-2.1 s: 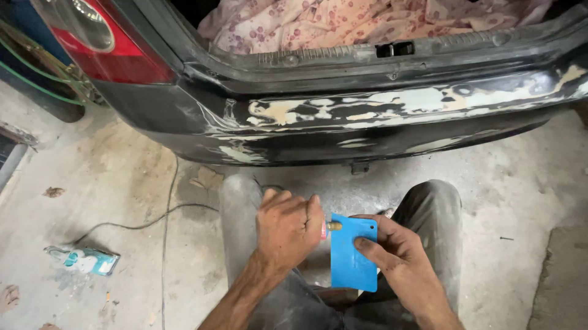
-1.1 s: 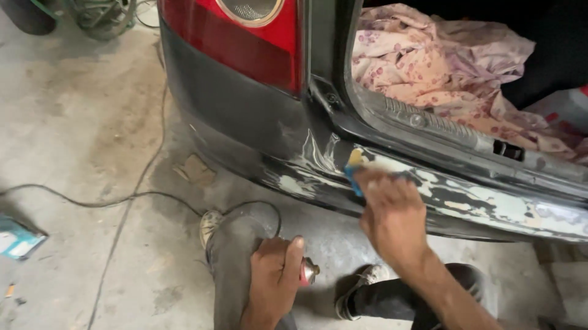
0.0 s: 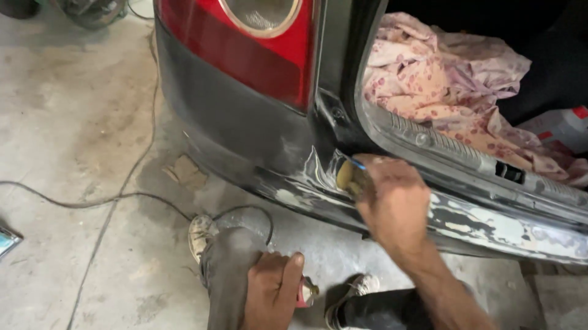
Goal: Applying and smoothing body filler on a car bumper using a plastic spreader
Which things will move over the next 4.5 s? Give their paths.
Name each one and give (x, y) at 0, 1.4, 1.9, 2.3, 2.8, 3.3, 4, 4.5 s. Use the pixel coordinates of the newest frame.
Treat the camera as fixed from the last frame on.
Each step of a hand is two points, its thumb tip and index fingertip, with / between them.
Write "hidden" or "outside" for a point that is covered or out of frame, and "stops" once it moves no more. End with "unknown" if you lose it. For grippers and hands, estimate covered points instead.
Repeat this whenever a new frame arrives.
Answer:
blue plastic spreader: (357, 166) (341, 170) (334, 181) (342, 176) (384, 162) (356, 179) (354, 211) (358, 205)
red tube of body filler: (303, 292) (293, 296) (290, 295) (288, 294) (281, 295) (287, 287) (284, 288) (283, 290)
left hand: (299, 262)/(294, 288) (288, 267)/(282, 294) (286, 265)/(280, 293) (284, 265)/(280, 290) (275, 265)/(270, 298) (284, 257)/(279, 293) (280, 258)/(276, 291) (280, 260)/(273, 292)
right hand: (371, 187)/(363, 152) (355, 196)/(344, 161) (356, 202)/(333, 174) (359, 189)/(341, 170) (390, 169)/(379, 147) (392, 185)/(359, 172) (376, 223)/(355, 206) (374, 220)/(349, 208)

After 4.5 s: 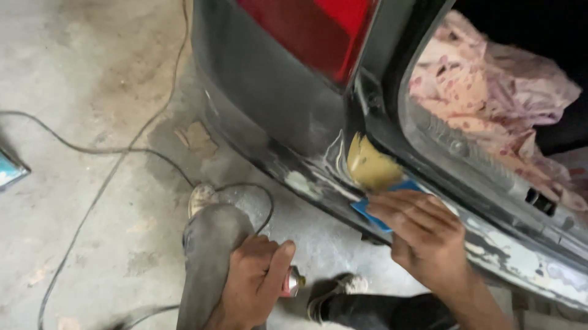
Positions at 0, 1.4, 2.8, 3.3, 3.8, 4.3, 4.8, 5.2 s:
blue plastic spreader: (381, 205) (389, 161) (415, 201) (415, 222) (414, 224) (409, 234) (397, 240) (394, 201)
red tube of body filler: (290, 281) (286, 265) (278, 265) (280, 265) (278, 264) (278, 266) (274, 266) (281, 263)
left hand: (292, 251)/(279, 282) (287, 235)/(277, 268) (278, 233)/(267, 265) (282, 233)/(271, 263) (277, 233)/(271, 263) (277, 234)/(268, 264) (273, 234)/(263, 265) (281, 231)/(272, 260)
right hand: (396, 224)/(372, 207) (417, 182)/(403, 172) (433, 239)/(422, 201) (443, 239)/(423, 219) (441, 246)/(420, 222) (435, 253)/(416, 232) (406, 257)/(401, 266) (423, 214)/(400, 192)

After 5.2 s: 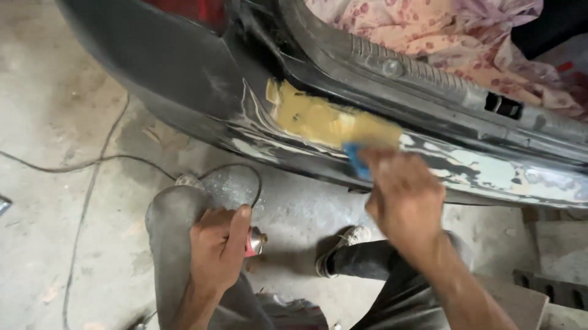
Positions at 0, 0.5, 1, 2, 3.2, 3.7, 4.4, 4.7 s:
blue plastic spreader: (358, 159) (350, 143) (343, 146) (386, 127) (385, 273) (430, 263) (411, 122) (409, 135)
red tube of body filler: (253, 242) (252, 244) (255, 245) (252, 246) (379, 261) (339, 229) (305, 234) (303, 228)
left hand: (246, 211)/(244, 241) (245, 212)/(240, 248) (249, 214)/(248, 243) (244, 215)/(238, 246) (375, 221)/(364, 252) (344, 193)/(322, 231) (298, 233)/(293, 232) (298, 225)/(302, 216)
right hand: (390, 166)/(362, 148) (374, 150)/(353, 130) (370, 152)/(347, 138) (412, 149)/(393, 119) (390, 274)/(380, 269) (427, 276)/(421, 251) (434, 132)/(410, 114) (409, 151)/(399, 144)

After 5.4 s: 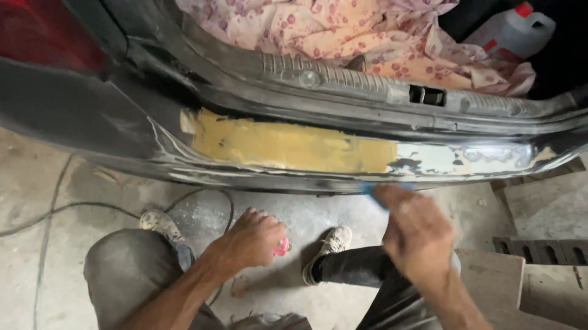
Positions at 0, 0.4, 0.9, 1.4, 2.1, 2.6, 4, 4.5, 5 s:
blue plastic spreader: (381, 192) (373, 180) (398, 167) (388, 151) (410, 171) (397, 164) (424, 166) (435, 171) (417, 188)
red tube of body filler: (281, 246) (281, 241) (271, 239) (272, 236) (264, 239) (264, 237) (253, 238) stops
left hand: (269, 239)/(270, 241) (273, 236)/(274, 231) (262, 239)/(259, 236) (263, 235)/(263, 229) (254, 244)/(252, 239) (256, 239)/(255, 232) (241, 239)/(242, 236) (244, 239)/(245, 233) (240, 240)/(239, 236)
right hand: (400, 208)/(374, 191) (377, 199)/(372, 197) (399, 182)/(381, 165) (407, 155)/(383, 147) (415, 183)/(396, 170) (415, 171)/(395, 161) (439, 179)/(421, 166) (446, 180)/(430, 166) (429, 199)/(426, 201)

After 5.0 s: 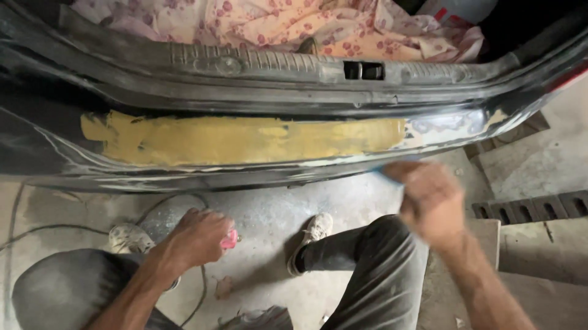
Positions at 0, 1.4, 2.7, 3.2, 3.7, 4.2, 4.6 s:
blue plastic spreader: (386, 172) (415, 135) (388, 163) (396, 133) (386, 174) (390, 158) (388, 153)
red tube of body filler: (229, 239) (224, 238) (217, 242) (218, 239) (219, 242) (219, 238) (292, 236)
left hand: (220, 242)/(219, 239) (212, 241)/(215, 234) (213, 252)/(208, 242) (210, 249)/(206, 238) (214, 253)/(209, 243) (214, 243)/(213, 231) (289, 234)/(290, 220)
right hand: (398, 183)/(395, 184) (426, 149)/(412, 127) (394, 179)/(382, 168) (411, 136)/(393, 127) (386, 191)/(375, 170) (399, 170)/(386, 156) (404, 160)/(386, 146)

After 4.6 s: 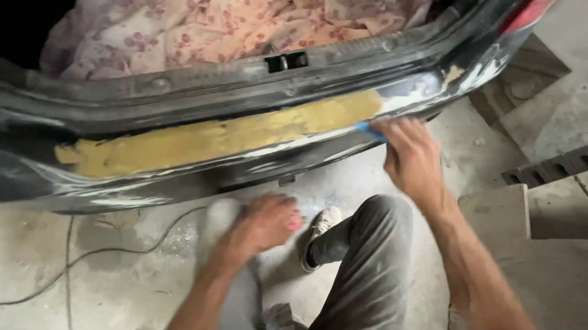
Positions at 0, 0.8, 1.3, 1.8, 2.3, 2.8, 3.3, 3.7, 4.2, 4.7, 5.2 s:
blue plastic spreader: (372, 131) (383, 86) (403, 102) (398, 141) (413, 118) (399, 111) (412, 92) (436, 84) (434, 95) (427, 93) (435, 113)
red tube of body filler: (294, 222) (409, 216) (396, 209) (392, 216) (387, 210) (392, 204) (391, 207) (390, 210) (390, 217) (392, 221) (394, 209)
left hand: (291, 221)/(291, 208) (403, 214)/(399, 213) (387, 207)/(390, 209) (383, 209)/(386, 208) (378, 204)/(380, 203) (380, 201)/(381, 201) (385, 200)/(387, 200) (387, 205)/(387, 206) (387, 208)/(388, 208) (385, 210)/(385, 213) (384, 206)/(383, 206)
right hand: (389, 137)/(370, 124) (401, 99)/(382, 76) (416, 114)/(397, 96) (401, 154)/(389, 144) (412, 115)/(399, 98) (405, 119)/(391, 112) (418, 103)/(406, 91) (441, 92)/(436, 82) (428, 107)/(429, 100) (428, 105)/(431, 103) (434, 112)/(430, 109)

